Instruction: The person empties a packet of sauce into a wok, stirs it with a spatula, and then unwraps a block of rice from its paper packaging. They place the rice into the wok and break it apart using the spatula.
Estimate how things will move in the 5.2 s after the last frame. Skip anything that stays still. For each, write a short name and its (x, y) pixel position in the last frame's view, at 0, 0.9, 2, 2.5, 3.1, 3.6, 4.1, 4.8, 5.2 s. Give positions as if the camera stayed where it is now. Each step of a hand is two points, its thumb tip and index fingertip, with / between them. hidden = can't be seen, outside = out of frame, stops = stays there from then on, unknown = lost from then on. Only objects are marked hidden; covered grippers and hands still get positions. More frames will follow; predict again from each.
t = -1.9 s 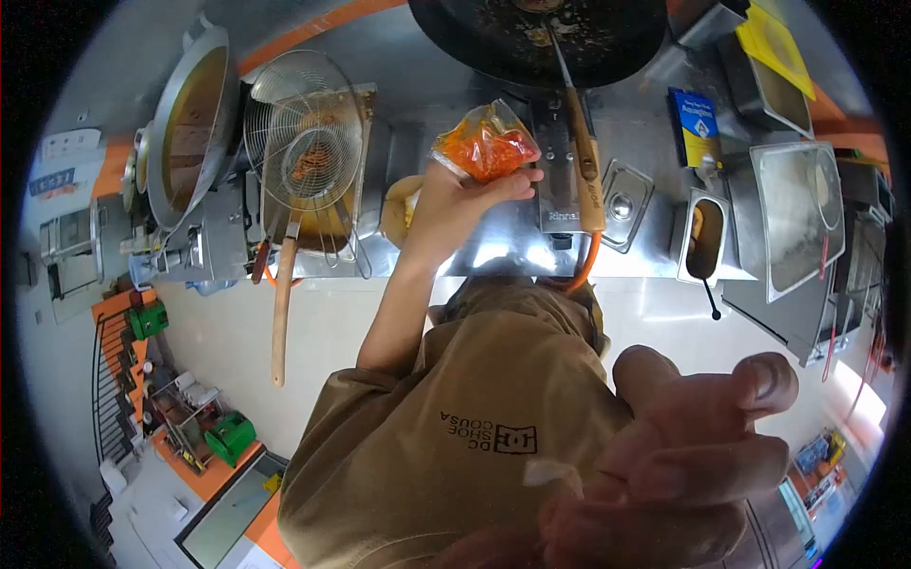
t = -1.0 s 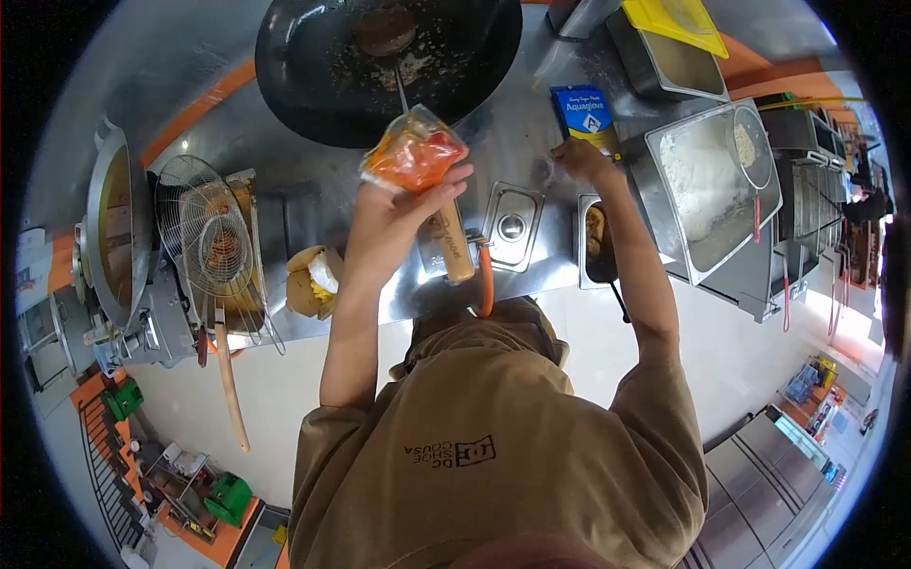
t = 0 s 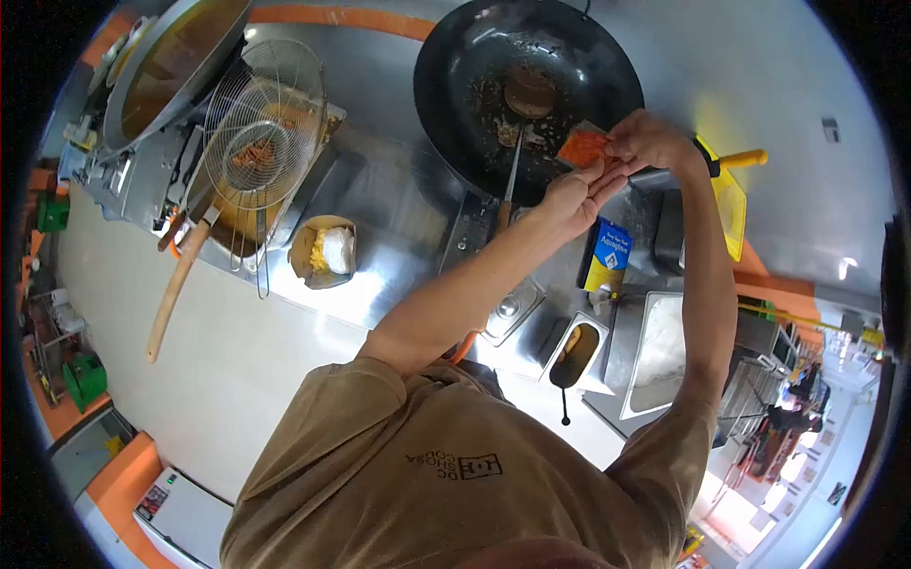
clear plastic packet of orange sauce: (585, 147) (566, 135) (573, 144) (572, 156) (561, 145) (564, 143) (563, 149) (567, 167) (509, 154)
left hand: (598, 158)/(613, 158) (577, 125)/(584, 119) (594, 160)/(609, 153) (601, 173)/(607, 165) (585, 158)/(598, 154) (585, 159)/(600, 156) (589, 174)/(591, 173) (591, 184)/(599, 186) (507, 179)/(524, 191)
right hand: (607, 150)/(608, 148) (583, 128)/(587, 124) (586, 156)/(588, 169) (575, 150)/(579, 157) (573, 150)/(578, 168) (582, 154)/(576, 169) (584, 162)/(576, 155) (568, 164)/(577, 170) (605, 262)/(600, 261)

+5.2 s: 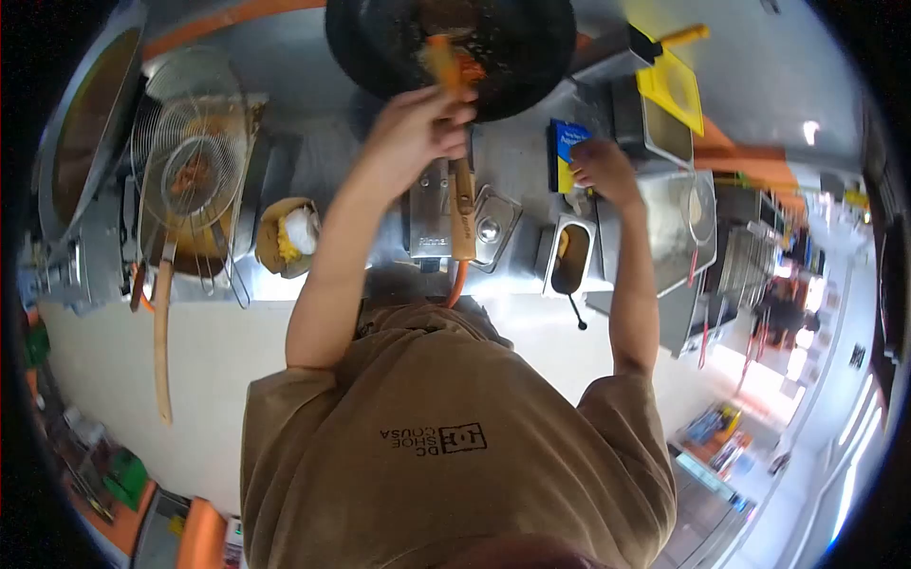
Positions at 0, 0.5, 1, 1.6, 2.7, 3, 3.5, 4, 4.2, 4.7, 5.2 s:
clear plastic packet of orange sauce: (446, 68) (359, 209) (358, 227) (376, 250) (544, 366) (503, 289) (493, 231) stops
black wok with wooden handle: (450, 37) (450, 37) (450, 37) (450, 37) (450, 37) (450, 37) (450, 37) (450, 37) (450, 37) (454, 14) (455, 12)
metal spatula with wooden handle: (461, 154) (461, 154) (461, 154) (461, 154) (461, 154) (461, 154) (461, 154) (461, 154) (470, 114) (528, 94) (546, 98)
left hand: (452, 92)/(472, 100) (370, 224)/(381, 222) (364, 246)/(363, 245) (381, 277)/(386, 262) (504, 402)/(498, 379) (439, 415)/(427, 391) (328, 383)/(313, 359) (405, 290)/(413, 265) (444, 212)/(467, 207) (464, 197)/(456, 201) (471, 190)/(463, 187)
right hand: (573, 156)/(568, 157) (532, 172)/(543, 170) (384, 265)/(387, 253) (388, 272)/(386, 256) (550, 382)/(547, 377) (513, 307)/(511, 302) (498, 254)/(505, 246) (539, 188)/(550, 176) (457, 164)/(487, 133) (554, 178)/(550, 140) (569, 179)/(573, 146)

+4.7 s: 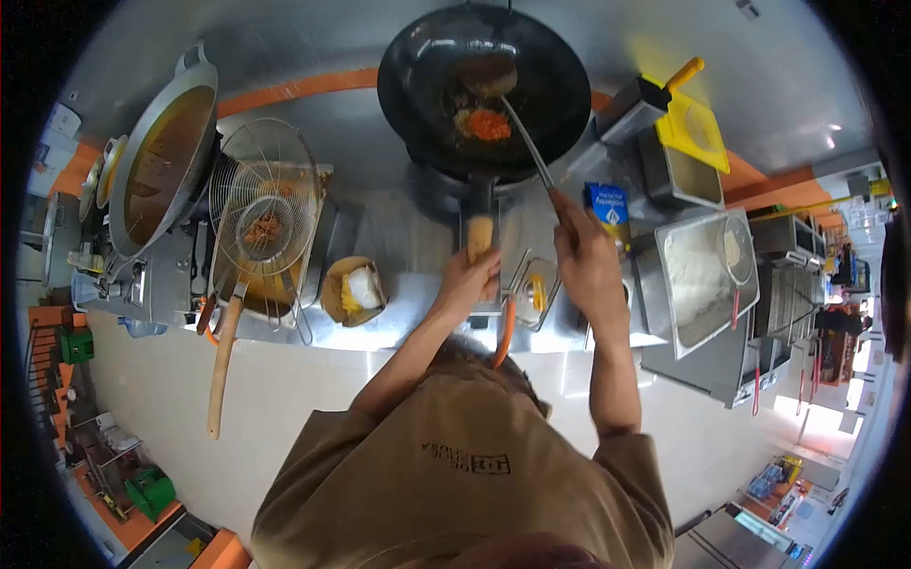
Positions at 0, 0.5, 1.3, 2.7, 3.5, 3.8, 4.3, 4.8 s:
metal spatula with wooden handle: (537, 159) (553, 162) (549, 161) (526, 201) (518, 209) (505, 200) (534, 188) (571, 187)
left hand: (500, 254)/(495, 259) (507, 249)/(501, 247) (515, 264)/(508, 263) (510, 270)/(503, 267) (510, 274)/(504, 265) (510, 275)/(506, 265) (511, 270)/(505, 263) (516, 248)/(509, 254)
right hand: (569, 229)/(563, 197) (583, 229)/(584, 200) (566, 226)/(569, 201) (547, 265)/(553, 243) (543, 267)/(546, 247) (532, 252)/(536, 232) (564, 261)/(567, 238) (588, 271)/(594, 249)

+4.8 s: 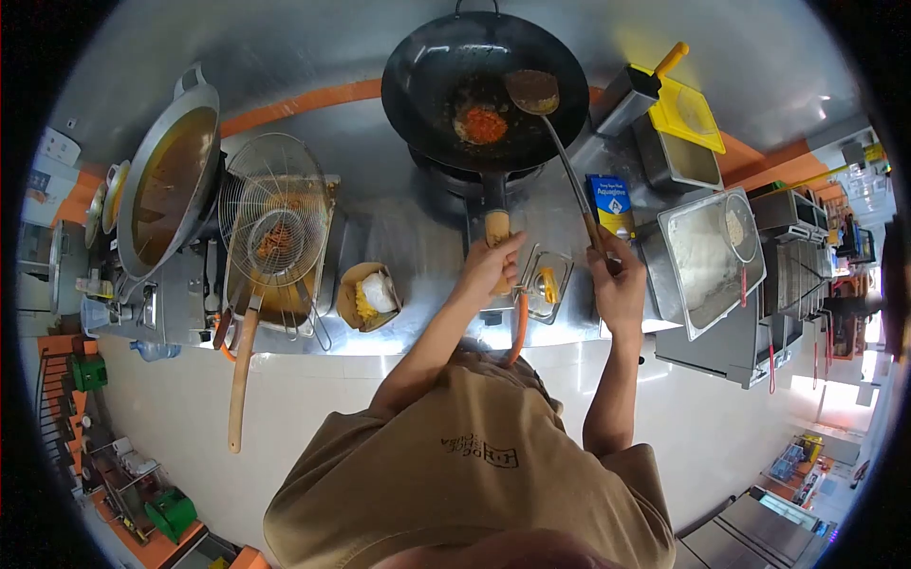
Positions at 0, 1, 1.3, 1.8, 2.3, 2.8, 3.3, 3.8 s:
metal spatula with wooden handle: (572, 178) (563, 158) (569, 162) (566, 173) (569, 177) (560, 178) stops
left hand: (524, 240)/(518, 247) (525, 261)/(516, 261) (526, 264)/(516, 265) (522, 261)/(516, 262) (517, 257)/(511, 258) stops
right hand: (596, 255)/(600, 234) (592, 237)/(594, 219) (596, 244)/(598, 224) (593, 251)/(597, 230) (595, 255)/(602, 233) (588, 256)/(594, 236) stops

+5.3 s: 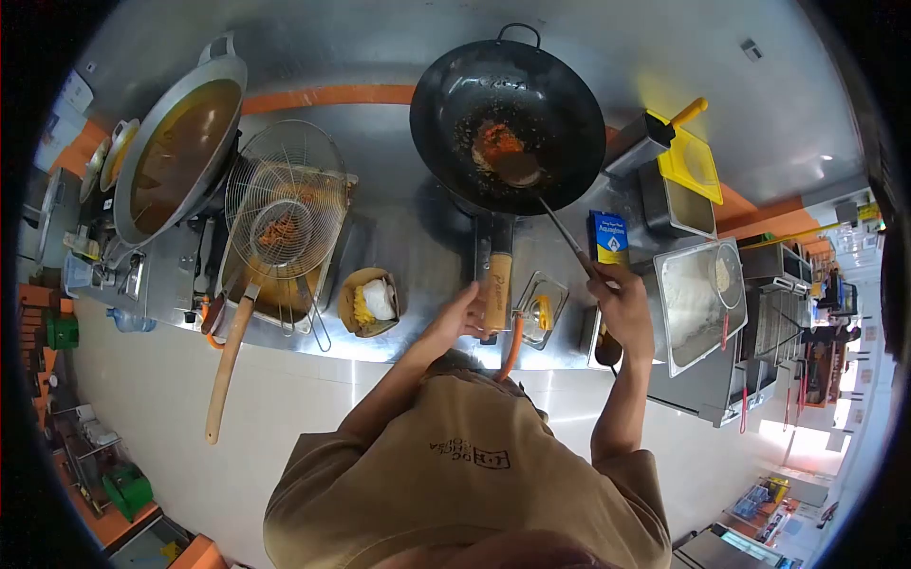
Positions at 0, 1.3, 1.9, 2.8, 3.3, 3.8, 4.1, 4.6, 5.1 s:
metal spatula with wooden handle: (568, 236) (563, 228) (560, 230) (559, 223) (572, 219) (605, 195) (601, 203) (608, 202) (616, 198)
left hand: (477, 285)/(490, 297) (528, 302)/(522, 298) (539, 307)/(531, 297) (533, 305)/(528, 297) (531, 304)/(529, 297) (516, 293)/(511, 290) (515, 294)/(510, 290) (515, 293)/(510, 292) (507, 285)/(512, 293)
right hand: (596, 282)/(597, 266) (591, 302)/(593, 284) (592, 279)/(594, 262) (587, 262)/(586, 246) (605, 258)/(604, 240) (645, 269)/(647, 245) (640, 276)/(644, 252) (645, 280)/(645, 261) (652, 282)/(655, 256)

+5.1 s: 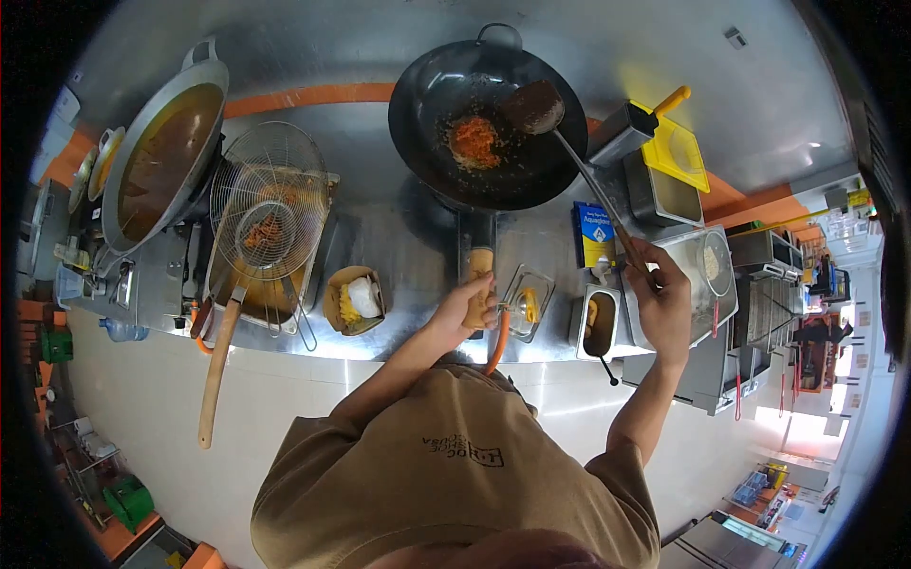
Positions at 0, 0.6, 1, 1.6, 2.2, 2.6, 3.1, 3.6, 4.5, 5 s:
metal spatula with wooden handle: (595, 186) (594, 194) (587, 187) (581, 209) (581, 206) (582, 209) (565, 199) (531, 179) (516, 202) (514, 203)
left hand: (489, 277)/(495, 285) (500, 285)/(510, 291) (494, 284)/(505, 290) (492, 282)/(498, 287) (493, 282)/(495, 288) (470, 288)/(485, 303) (480, 332)/(474, 346) (469, 334)/(477, 341) (482, 340)/(490, 342) (472, 334)/(480, 345)
right hand: (634, 269)/(637, 243) (631, 275)/(634, 251) (614, 279)/(620, 259) (601, 288)/(606, 273) (601, 286)/(606, 270) (600, 289)/(605, 273) (588, 284)/(597, 270) (557, 259)/(569, 237) (538, 280)/(551, 258) (536, 279)/(548, 257)

